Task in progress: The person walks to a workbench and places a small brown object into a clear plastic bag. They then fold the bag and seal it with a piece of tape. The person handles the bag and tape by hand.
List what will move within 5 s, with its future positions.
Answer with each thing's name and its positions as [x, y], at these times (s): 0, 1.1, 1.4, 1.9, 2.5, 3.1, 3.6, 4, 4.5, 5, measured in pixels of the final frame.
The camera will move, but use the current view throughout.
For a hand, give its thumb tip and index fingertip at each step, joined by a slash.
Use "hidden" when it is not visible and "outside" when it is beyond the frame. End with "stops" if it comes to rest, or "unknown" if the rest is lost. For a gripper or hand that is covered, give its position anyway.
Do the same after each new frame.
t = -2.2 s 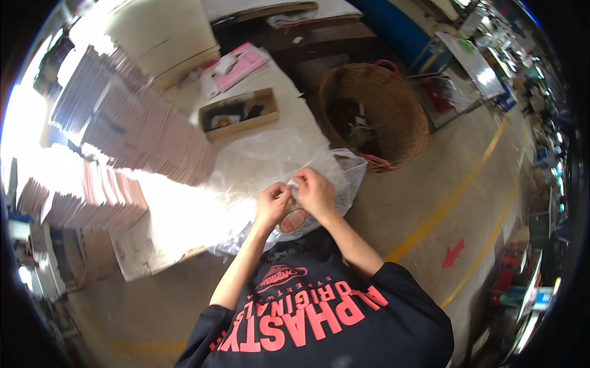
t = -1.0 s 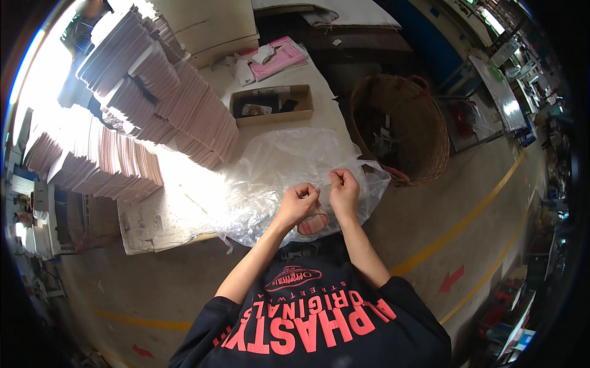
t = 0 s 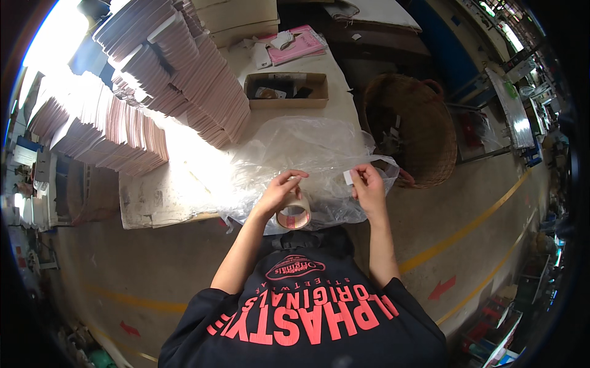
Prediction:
roll of clear packing tape: [293, 213] [283, 215] [288, 217] [287, 226] [279, 230] [280, 224] [276, 226] [279, 224] [279, 220] [276, 219]
small white paper tab: [349, 177] [363, 172] [313, 185] [313, 208] [315, 208] [313, 209] [315, 180] [298, 189] [293, 194] [289, 193]
left hand: [298, 174]/[308, 177] [281, 203]/[266, 173] [285, 212]/[252, 166] [288, 228]/[246, 176] [279, 234]/[239, 182] [280, 227]/[243, 176] [280, 227]/[242, 178] [283, 225]/[248, 180] [281, 222]/[247, 177] [280, 220]/[246, 176]
right hand: [349, 170]/[349, 173] [364, 167]/[367, 169] [317, 180]/[317, 181] [309, 199]/[295, 200] [312, 203]/[297, 205] [308, 201]/[295, 204] [313, 173]/[309, 168] [296, 180]/[296, 182] [293, 185]/[291, 183] [290, 185]/[291, 180]

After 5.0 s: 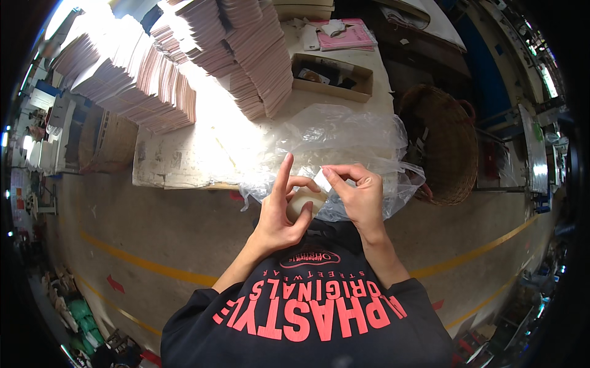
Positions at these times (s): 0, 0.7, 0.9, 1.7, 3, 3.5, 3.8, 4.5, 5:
roll of clear packing tape: [306, 203] [306, 202] [305, 202] [307, 203] [303, 207] [301, 208] [301, 209] [296, 205] [292, 202]
small white paper tab: [323, 179] [323, 179] [324, 179] [322, 181] [322, 185] [341, 169] [323, 182] [313, 186] [312, 188]
left hand: [307, 206]/[285, 153] [307, 203]/[288, 152] [307, 202]/[289, 153] [310, 192]/[307, 185] [305, 194]/[303, 191] [304, 194]/[301, 193] [306, 196]/[300, 192] stops
right hand: [326, 172]/[327, 167] [327, 171]/[325, 167] [328, 171]/[325, 168] [328, 175]/[328, 167] [328, 178]/[331, 172] [344, 168]/[345, 164] [332, 175]/[334, 171] [322, 183]/[323, 179] [313, 192]/[315, 177]

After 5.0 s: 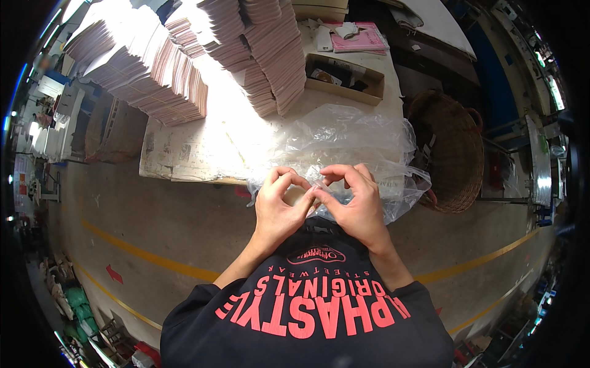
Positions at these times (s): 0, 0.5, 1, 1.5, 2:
roll of clear packing tape: [301, 199] [306, 200] [304, 204] [299, 211] [304, 207]
small white paper tab: [322, 186] [331, 182] [327, 191] [316, 199] [316, 204]
left hand: [316, 191]/[306, 187] [308, 193]/[310, 186] [288, 196]/[268, 166] [272, 209]/[236, 187] [288, 190]/[289, 177]
right hand: [322, 190]/[325, 175] [322, 186]/[327, 172] [322, 185]/[325, 179] [337, 173]/[334, 165] [324, 185]/[315, 198]

